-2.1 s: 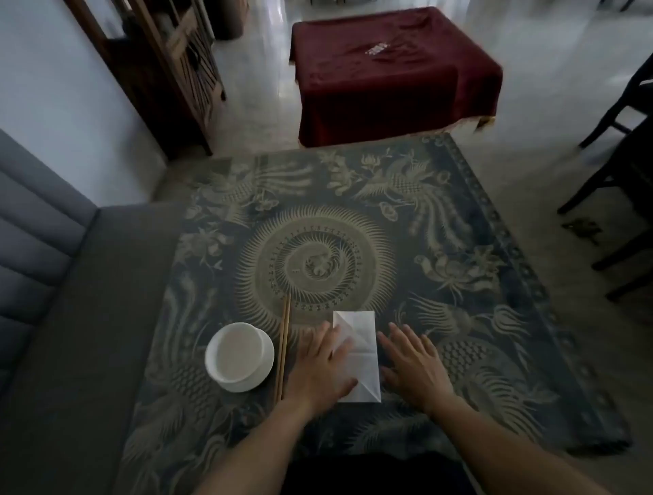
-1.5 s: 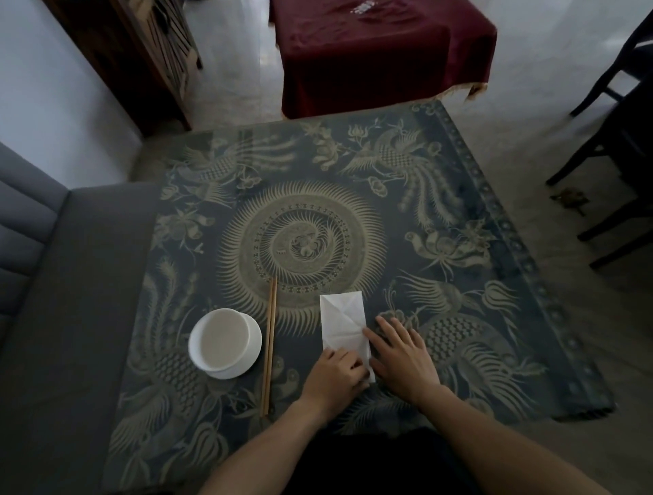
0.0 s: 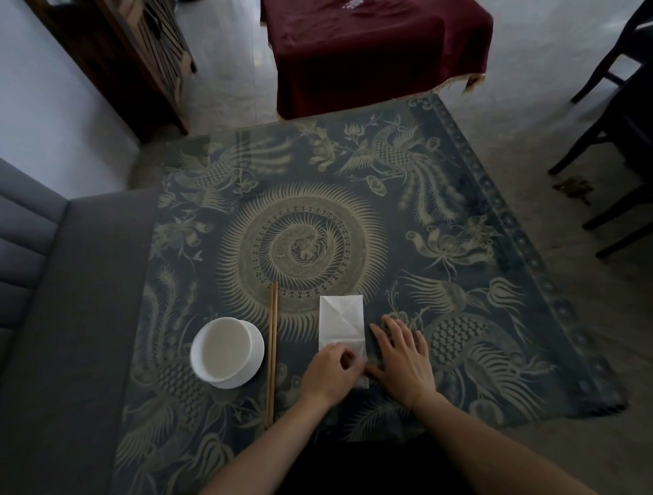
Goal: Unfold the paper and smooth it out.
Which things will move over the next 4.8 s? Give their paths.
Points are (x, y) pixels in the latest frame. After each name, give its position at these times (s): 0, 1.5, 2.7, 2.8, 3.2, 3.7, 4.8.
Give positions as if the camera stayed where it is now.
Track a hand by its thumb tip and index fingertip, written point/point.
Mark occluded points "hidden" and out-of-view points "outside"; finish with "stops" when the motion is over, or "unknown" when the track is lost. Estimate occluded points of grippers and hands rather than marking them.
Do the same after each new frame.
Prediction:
white paper napkin: (343, 338) (341, 337) (380, 333) stops
left hand: (366, 360)/(354, 358) (304, 340)/(300, 325) (385, 335)/(384, 309) (385, 338)/(382, 309) (356, 336)/(348, 307) (378, 315)/(374, 288) (370, 364)/(363, 332)
right hand: (361, 360)/(376, 321) (351, 356)/(364, 308) (377, 345)/(385, 307) (378, 346)/(385, 307) (402, 350)/(418, 315) (388, 315)/(391, 290) (391, 362)/(401, 333)

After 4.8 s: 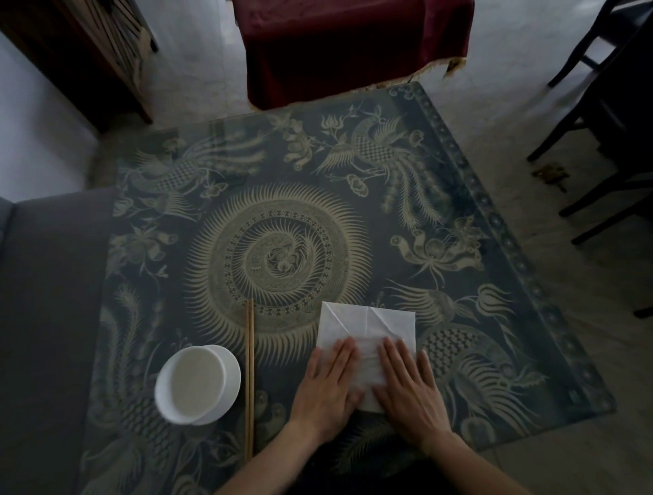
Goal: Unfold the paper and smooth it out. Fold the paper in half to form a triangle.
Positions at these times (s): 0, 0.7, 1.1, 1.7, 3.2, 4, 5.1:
left hand: (356, 386)/(348, 349) (328, 336)/(321, 311) (337, 306)/(325, 300) (404, 322)/(411, 301) (356, 356)/(367, 355) (349, 393)/(353, 388) (388, 373)/(386, 332)
right hand: (379, 383)/(388, 349) (390, 387)/(394, 348) (391, 387)/(393, 350) (376, 409)/(373, 369) (366, 422)/(366, 376) (384, 419)/(374, 383) (382, 386)/(391, 347)

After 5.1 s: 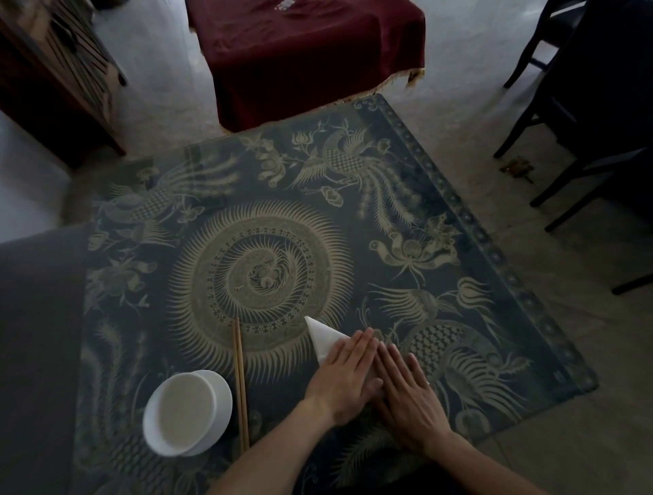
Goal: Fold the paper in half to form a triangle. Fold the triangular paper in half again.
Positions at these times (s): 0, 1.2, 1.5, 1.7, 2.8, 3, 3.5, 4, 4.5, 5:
white paper napkin: (353, 362) (352, 369) (357, 372) (357, 372) (355, 373) (356, 366) (354, 375) (353, 373) (352, 372) (339, 360)
left hand: (379, 376)/(373, 335) (350, 368)/(346, 332) (351, 370)/(344, 332) (352, 371)/(344, 333) (335, 364)/(325, 330) (360, 399)/(356, 364) (323, 386)/(317, 356) (323, 339)/(322, 313) (320, 342)/(322, 328) (322, 330)/(319, 325)
right hand: (375, 390)/(379, 351) (358, 385)/(359, 346) (410, 395)/(415, 363) (424, 400)/(432, 368) (398, 398)/(405, 362) (367, 410)/(370, 369) (412, 406)/(415, 371) (381, 414)/(373, 379) (380, 416)/(372, 380) (354, 415)/(349, 382)

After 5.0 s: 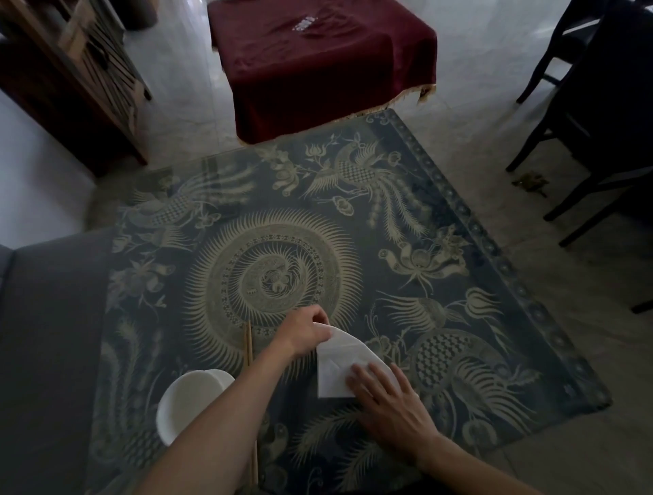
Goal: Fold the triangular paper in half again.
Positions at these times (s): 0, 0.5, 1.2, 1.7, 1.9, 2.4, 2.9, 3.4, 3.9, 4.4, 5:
white paper napkin: (346, 364) (330, 350) (344, 358) (343, 359) (343, 358) (344, 359) (340, 356) (334, 358) (336, 357) (347, 355) (348, 359)
left hand: (330, 333)/(328, 328) (338, 327)/(337, 325) (362, 367)/(362, 362) (367, 397)/(367, 377) (362, 401)/(361, 384) (348, 380)/(342, 350) (349, 376)/(336, 339) (322, 388)/(308, 356) (327, 368)/(313, 335) (351, 358)/(342, 324) (352, 357)/(343, 324)
right hand: (360, 419)/(356, 386) (335, 396)/(334, 359) (388, 425)/(377, 393) (396, 427)/(383, 398) (398, 428)/(385, 400) (366, 375)/(365, 340) (347, 374)/(346, 331) (344, 373)/(350, 335) (351, 368)/(356, 330) (353, 366)/(356, 329) (369, 397)/(371, 361)

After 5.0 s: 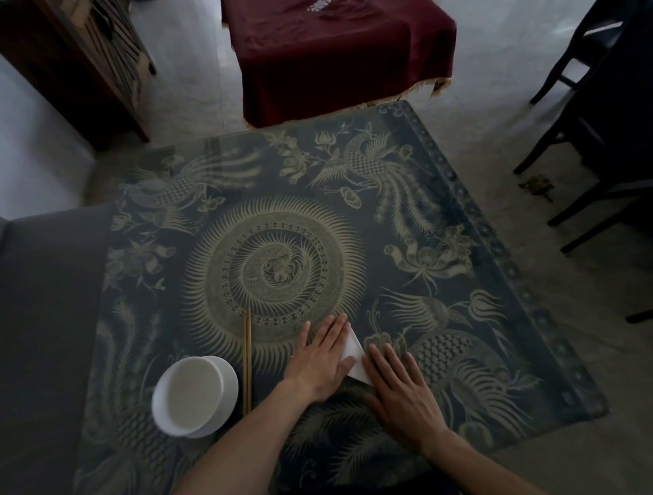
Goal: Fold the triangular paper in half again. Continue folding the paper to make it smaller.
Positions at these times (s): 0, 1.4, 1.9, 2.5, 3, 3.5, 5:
white paper napkin: (348, 354) (339, 355) (341, 358) (339, 354) (341, 356) (341, 353) (349, 369)
left hand: (352, 353)/(345, 319) (320, 377)/(310, 343) (309, 374)/(297, 343) (321, 354)/(302, 346) (322, 355)/(313, 355) (332, 361)/(327, 358) (348, 395)/(347, 377)
right hand: (367, 394)/(371, 358) (356, 396)/(361, 353) (373, 410)/(377, 367) (363, 407)/(358, 376) (359, 409)/(359, 384) (345, 401)/(343, 370) (373, 397)/(363, 379)

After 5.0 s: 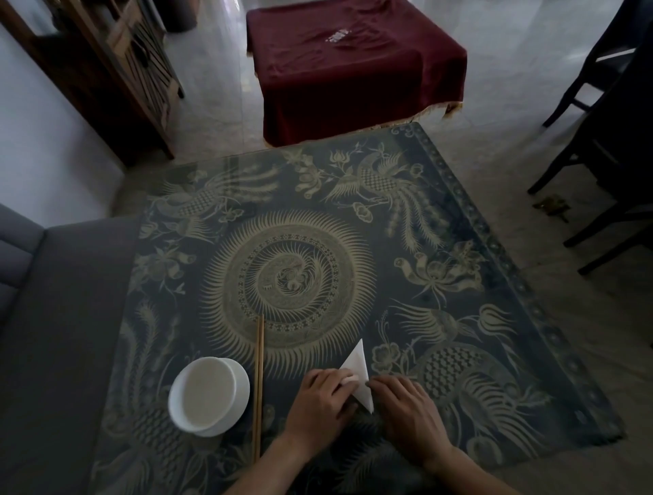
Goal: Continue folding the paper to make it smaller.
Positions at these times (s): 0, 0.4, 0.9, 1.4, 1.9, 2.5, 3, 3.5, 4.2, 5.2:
left hand: (356, 402)/(355, 384) (344, 408)/(347, 384) (336, 413)/(342, 386) (333, 410)/(343, 384) (334, 413)/(343, 384) (354, 393)/(351, 355) (337, 417)/(337, 382) (341, 409)/(345, 378) (341, 384)/(342, 353) (339, 412)/(337, 373)
right hand: (380, 404)/(371, 387) (352, 401)/(351, 359) (353, 401)/(353, 362) (362, 378)/(359, 350) (359, 397)/(358, 341) (363, 403)/(359, 341) (364, 406)/(359, 340) (362, 390)/(363, 345) (372, 386)/(363, 355) (357, 404)/(354, 363)

